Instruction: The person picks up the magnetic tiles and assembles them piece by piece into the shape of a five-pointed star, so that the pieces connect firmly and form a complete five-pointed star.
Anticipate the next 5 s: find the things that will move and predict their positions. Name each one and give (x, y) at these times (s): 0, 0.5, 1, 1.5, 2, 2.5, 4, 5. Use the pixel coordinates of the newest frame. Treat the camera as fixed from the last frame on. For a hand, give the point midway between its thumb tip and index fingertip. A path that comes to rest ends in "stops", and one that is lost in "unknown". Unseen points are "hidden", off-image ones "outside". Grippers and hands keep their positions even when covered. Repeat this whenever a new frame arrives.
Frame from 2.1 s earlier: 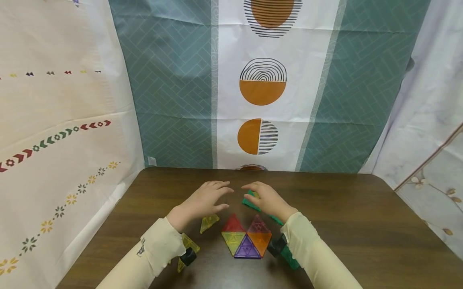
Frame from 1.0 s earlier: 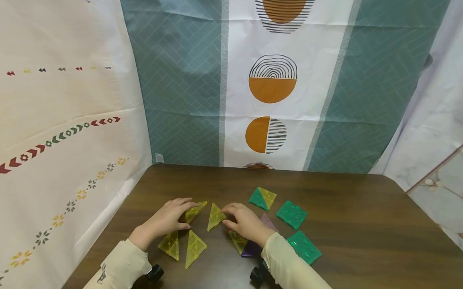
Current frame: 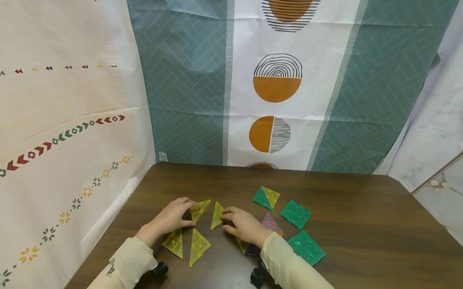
yellow right-triangle magnetic tile: (199, 210) (203, 210) (206, 211) (209, 214) stops
left hand: (195, 215) (200, 216) (204, 217) (207, 221) (207, 221) (207, 221) (189, 234) (185, 247)
right hand: (219, 223) (218, 223) (217, 222) (216, 222) (217, 222) (216, 222) (207, 243) (204, 254)

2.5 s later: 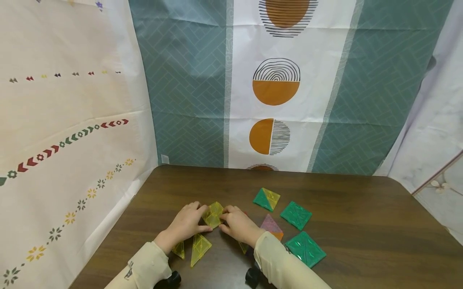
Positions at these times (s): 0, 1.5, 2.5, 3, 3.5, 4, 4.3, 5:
yellow right-triangle magnetic tile: (179, 250) (179, 250) (179, 245) (183, 248) (190, 251) (195, 252) (198, 252) (201, 249)
yellow right-triangle magnetic tile: (200, 247) (200, 247) (200, 247) (203, 247) (206, 247) (208, 247) (209, 247) (212, 248)
left hand: (208, 222) (191, 234) (186, 247) (190, 251) (196, 254) (201, 255) (201, 255) (208, 247)
right hand: (217, 223) (208, 242) (205, 254) (209, 256) (211, 258) (213, 258) unknown

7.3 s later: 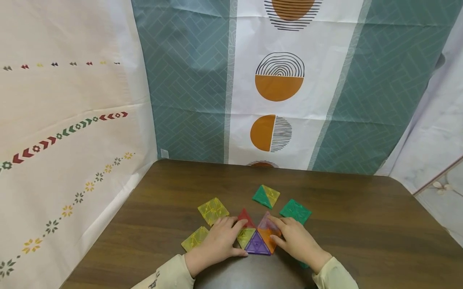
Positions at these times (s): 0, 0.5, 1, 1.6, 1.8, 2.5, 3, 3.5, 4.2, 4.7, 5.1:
left hand: (245, 238) (246, 238) (246, 240) (247, 238) (247, 236) (236, 222) (237, 223) (236, 218) stops
right hand: (267, 227) (268, 229) (268, 228) (270, 223) (271, 223) (272, 222) (272, 223) (275, 218) stops

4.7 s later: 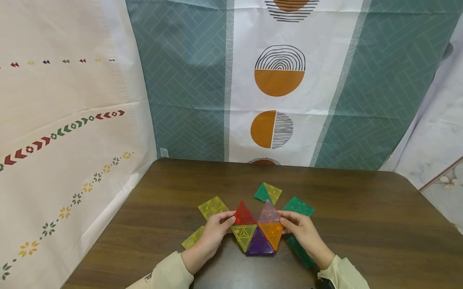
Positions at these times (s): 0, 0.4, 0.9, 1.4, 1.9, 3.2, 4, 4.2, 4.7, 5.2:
multicolored assembly of five triangular tiles: (258, 228) (259, 229) (259, 233) (259, 239) (259, 239) (259, 239) (259, 242) (258, 242) (258, 241) (258, 236)
left hand: (235, 217) (236, 218) (240, 221) (244, 226) (248, 225) (253, 232) (251, 247) (249, 249) (248, 247) (248, 242)
right hand: (277, 215) (276, 216) (273, 219) (268, 222) (267, 223) (268, 227) (263, 233) (261, 239) (263, 246) (263, 241)

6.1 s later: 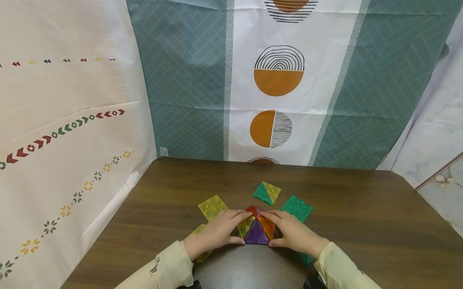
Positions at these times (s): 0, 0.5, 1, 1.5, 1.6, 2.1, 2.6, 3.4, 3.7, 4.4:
yellow right-triangle magnetic tile: (208, 207) (208, 207) (208, 207) (208, 207) (208, 207) (208, 207) (207, 210) (208, 206) (209, 202) (218, 198)
yellow right-triangle magnetic tile: (218, 206) (218, 206) (218, 206) (218, 206) (218, 206) (218, 206) (218, 209) (217, 205) (219, 201) (227, 196)
left hand: (247, 229) (247, 225) (246, 224) (232, 207) (229, 205) (214, 210) (211, 212) (212, 209) (212, 205) (218, 196)
right hand: (262, 229) (262, 225) (261, 224) (256, 208) (252, 204) (232, 200) (222, 204) (217, 202) (220, 195) (227, 187)

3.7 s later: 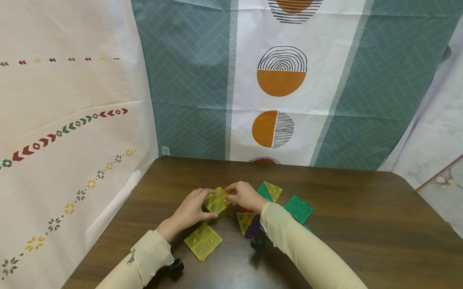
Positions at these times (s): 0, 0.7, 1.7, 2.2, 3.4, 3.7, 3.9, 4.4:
yellow right-triangle magnetic tile: (213, 201) (222, 197) (232, 199) (237, 201) (240, 205) (240, 206) (240, 206) (244, 207)
yellow right-triangle magnetic tile: (223, 201) (230, 195) (242, 192) (246, 193) (246, 199) stops
left hand: (214, 205) (220, 195) (225, 191) (229, 193) (232, 196) (232, 196) (230, 194) (228, 185)
right hand: (222, 195) (229, 187) (238, 183) (242, 186) (241, 193) (241, 195) (242, 194) (247, 189)

